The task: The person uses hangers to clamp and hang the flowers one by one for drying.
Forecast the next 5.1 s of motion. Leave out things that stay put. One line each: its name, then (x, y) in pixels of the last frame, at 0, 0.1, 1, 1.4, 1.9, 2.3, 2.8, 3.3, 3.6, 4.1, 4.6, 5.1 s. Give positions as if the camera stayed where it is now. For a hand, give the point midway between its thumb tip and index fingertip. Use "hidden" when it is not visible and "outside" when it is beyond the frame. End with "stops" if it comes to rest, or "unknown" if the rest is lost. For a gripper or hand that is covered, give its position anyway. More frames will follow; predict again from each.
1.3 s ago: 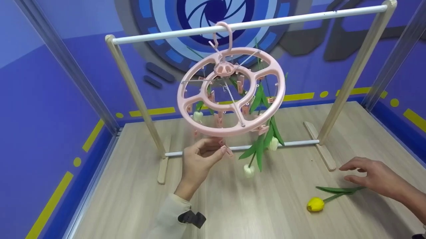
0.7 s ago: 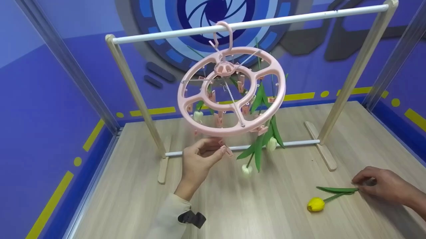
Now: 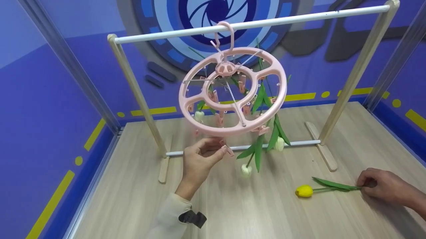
yellow artificial tulip: (329, 189) (328, 189) (289, 183) (272, 179) (256, 173) (245, 168) (241, 163) (234, 163) stops
right hand: (361, 191) (360, 190) (319, 182) (303, 178) (287, 168) (278, 163) (268, 161) (258, 160) (255, 159) stops

